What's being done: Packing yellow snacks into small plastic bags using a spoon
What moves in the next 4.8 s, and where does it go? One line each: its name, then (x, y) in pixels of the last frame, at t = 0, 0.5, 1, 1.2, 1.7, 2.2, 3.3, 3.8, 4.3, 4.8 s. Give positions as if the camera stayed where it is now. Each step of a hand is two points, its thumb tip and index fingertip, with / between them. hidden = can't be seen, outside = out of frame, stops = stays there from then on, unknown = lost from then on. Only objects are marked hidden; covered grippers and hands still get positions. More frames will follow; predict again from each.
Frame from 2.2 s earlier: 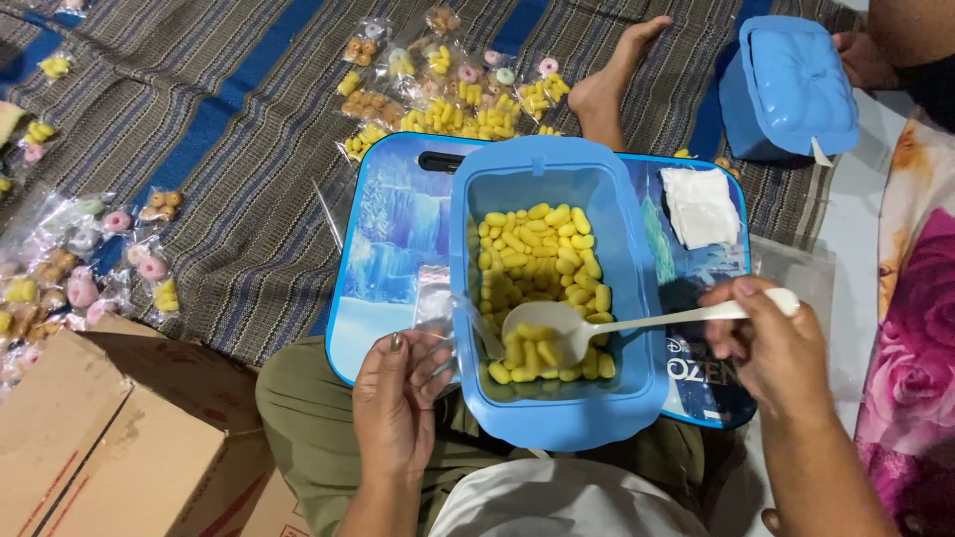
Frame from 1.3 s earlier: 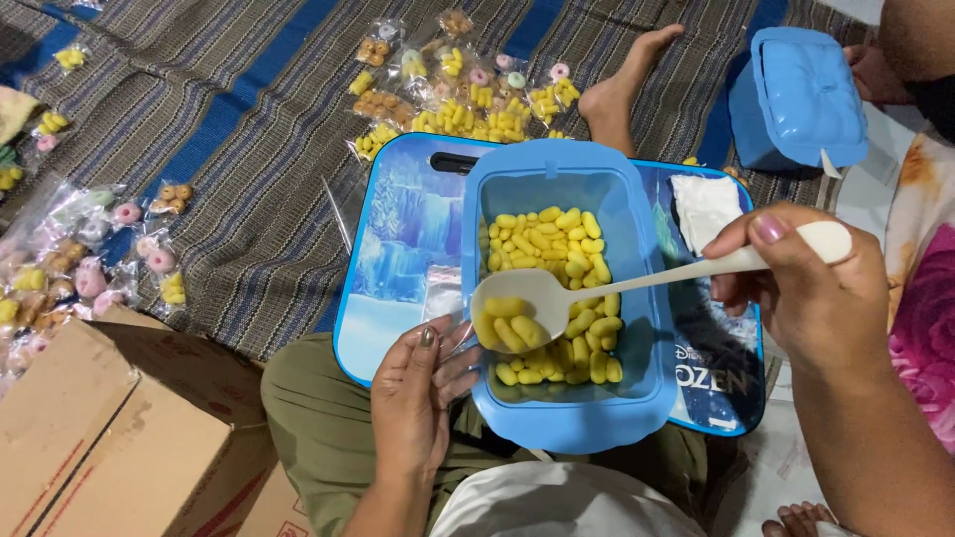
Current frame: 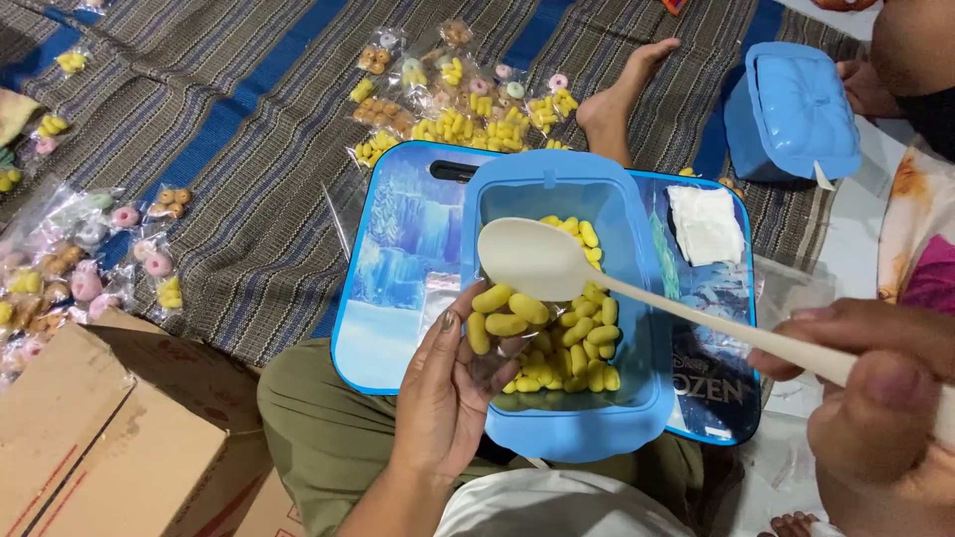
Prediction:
white plastic spoon: (657, 301) (642, 335) (610, 360) (606, 359) (589, 318) (591, 349) stops
small clear plastic bag: (500, 328) (482, 319) (471, 322) (464, 327) (435, 322) (520, 348) (562, 377) (586, 432) (584, 439) (581, 420)
left hand: (449, 323)/(483, 287) (434, 319)/(469, 277) (425, 318)/(461, 279) (421, 322)/(457, 284) (396, 330)/(418, 291) (482, 357)/(496, 332) (553, 410)/(542, 349) (574, 460)/(571, 421) (555, 448)/(554, 427) (546, 419)/(550, 385)
right hand: (904, 358)/(831, 329) (802, 457)/(784, 432) (781, 450)/(756, 444) (769, 477)/(751, 450) (648, 423)/(646, 381) (579, 413)/(575, 366) (604, 393)/(611, 368) (635, 446)/(636, 433) (626, 447)/(631, 425) (615, 430)/(631, 412)

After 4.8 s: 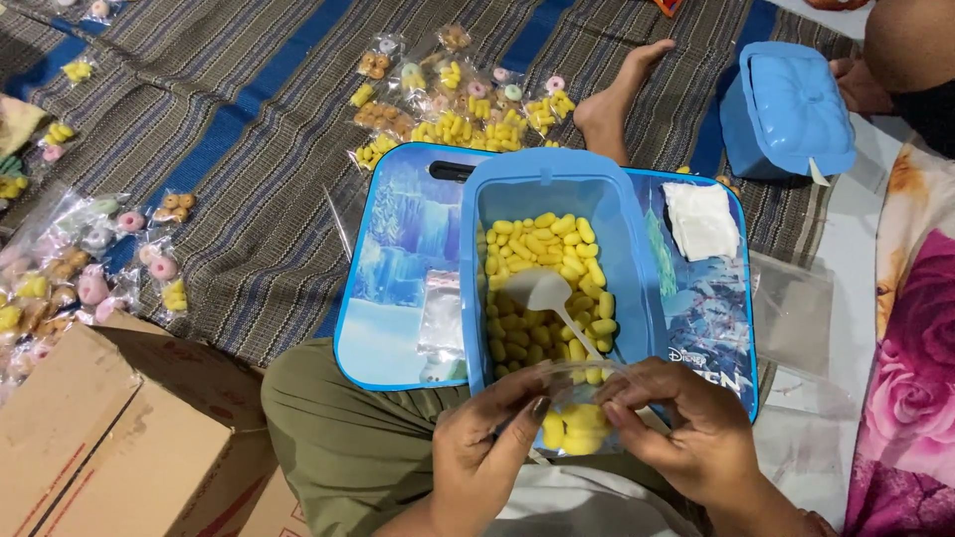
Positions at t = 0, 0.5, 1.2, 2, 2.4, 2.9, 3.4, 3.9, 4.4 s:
small clear plastic bag: (575, 413) (566, 411) (552, 426) (542, 407) (490, 373) (501, 372) (519, 375) (546, 383) (552, 389)
left hand: (540, 412)/(543, 378) (533, 412)/(531, 378) (536, 420)/(534, 383) (502, 416)/(509, 376) (449, 392)/(437, 352) (461, 388)/(450, 346) (479, 387)/(477, 347) (515, 399)/(516, 355) (514, 395)/(516, 347)
right hand: (610, 423)/(624, 405) (600, 423)/(616, 408) (554, 401)/(546, 372) (651, 338)/(651, 328) (727, 268)/(730, 260) (732, 303)/(719, 282) (689, 289)/(701, 281) (584, 388)/(585, 360) (588, 380)/(576, 344)

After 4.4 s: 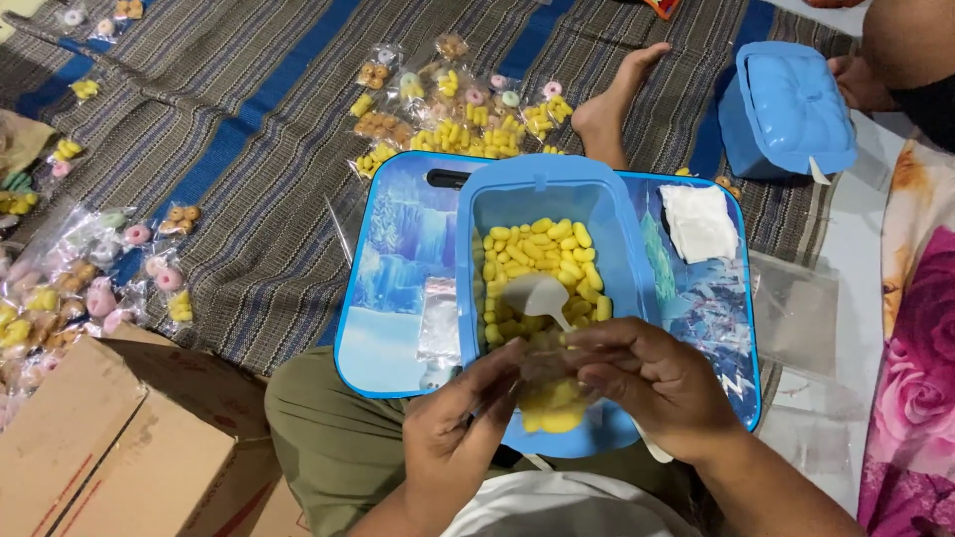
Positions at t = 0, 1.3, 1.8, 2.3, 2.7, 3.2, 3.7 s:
small clear plastic bag: (552, 391) (563, 421) (562, 407) (575, 422) (577, 416) (578, 420) (570, 423)
left hand: (514, 398)/(515, 349) (521, 429)/(514, 361) (521, 422)/(503, 373) (543, 432)/(525, 384) (550, 444)/(522, 364) (546, 415)/(544, 407) (546, 419)/(538, 416)
right hand: (589, 381)/(576, 345) (604, 404)/(585, 400) (635, 395)/(595, 342) (597, 411)/(597, 401) (621, 401)/(595, 399) (627, 387)/(590, 388) (584, 418)/(584, 398)

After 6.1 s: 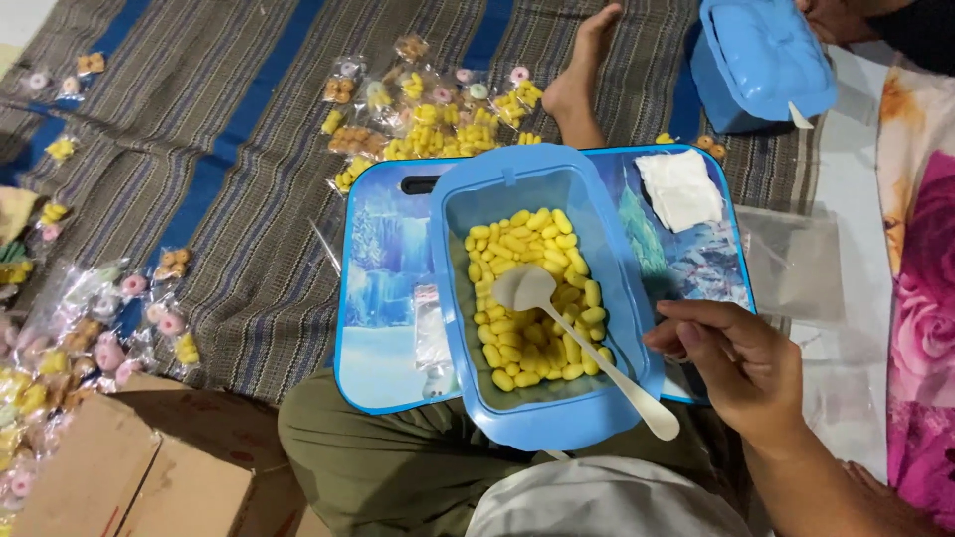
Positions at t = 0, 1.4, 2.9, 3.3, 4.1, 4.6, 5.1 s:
small clear plastic bag: (431, 325) (431, 325) (545, 356) (543, 376) (516, 360) (516, 382) (434, 372)
left hand: (343, 433)/(313, 441) (387, 315)/(387, 306) (525, 392)/(513, 343) (523, 405)/(515, 350) (455, 397)/(482, 309) (508, 388)/(507, 338) (391, 379)/(385, 346)
right hand: (682, 333)/(669, 307) (677, 337)/(663, 311) (595, 375)/(593, 366) (590, 424)/(567, 402) (578, 396)/(550, 371) (565, 404)/(542, 378) (646, 458)/(618, 389)

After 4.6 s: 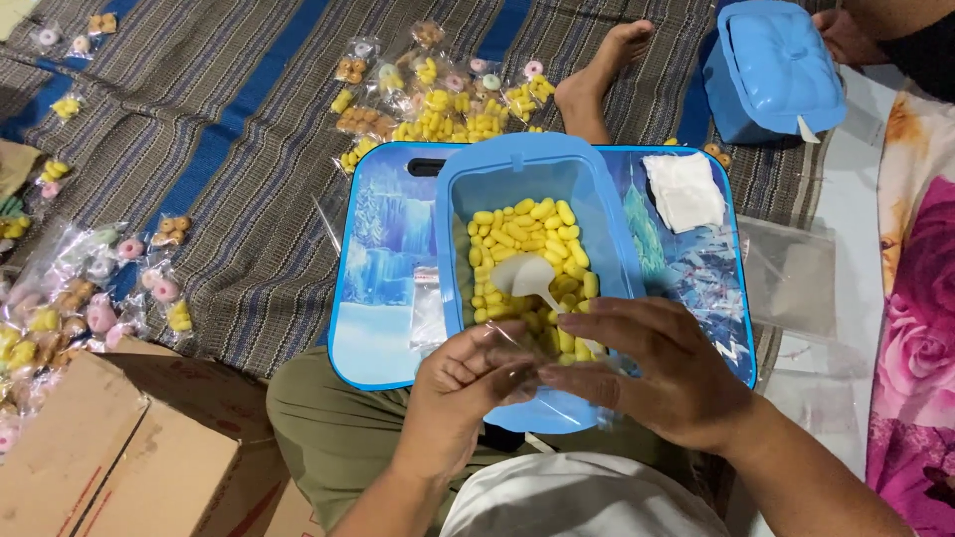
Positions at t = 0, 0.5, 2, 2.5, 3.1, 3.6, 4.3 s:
white plastic spoon: (561, 313) (581, 336) (605, 270) (613, 264) (631, 265) (592, 236) (586, 252)
small clear plastic bag: (525, 365) (442, 353) (477, 356) (448, 331) (441, 330) stops
left hand: (516, 371)/(518, 324) (400, 355)/(395, 324) (434, 359)/(436, 337) (403, 355)/(402, 328) (406, 341)/(401, 325) stops
right hand: (572, 391)/(552, 363) (646, 452)/(623, 383) (687, 241)/(661, 251) (709, 238)/(682, 243) (736, 236)/(708, 239) (663, 229)/(641, 231) (661, 230)/(638, 235)

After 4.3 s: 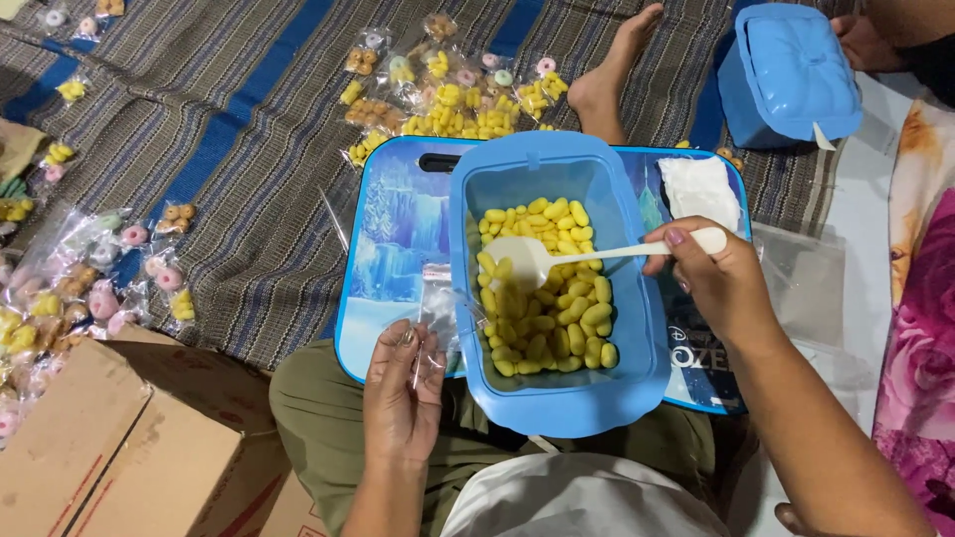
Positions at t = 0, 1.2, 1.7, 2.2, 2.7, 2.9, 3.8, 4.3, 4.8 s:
white plastic spoon: (597, 255) (629, 265) (619, 278) (617, 281) (642, 261) (627, 254) (631, 238) (685, 215) (709, 194)
small clear plastic bag: (445, 328) (443, 331) (444, 330) (444, 331) (452, 334) (452, 335) (467, 343) (509, 335) (508, 332)
left hand: (409, 345)/(403, 326) (405, 346)/(398, 328) (404, 346)/(397, 327) (408, 346)/(402, 328) (416, 337)/(412, 324) (419, 336)/(414, 326) (438, 328)/(439, 325) (476, 314)/(478, 318) (467, 310)/(480, 311)
right hand: (674, 235)/(651, 239) (710, 252)/(688, 254) (700, 249)/(678, 256) (704, 248)/(683, 256) (761, 218)/(734, 224) (736, 206)/(707, 215) (740, 164)/(709, 180) (824, 115)/(783, 140) (859, 96)/(810, 123)

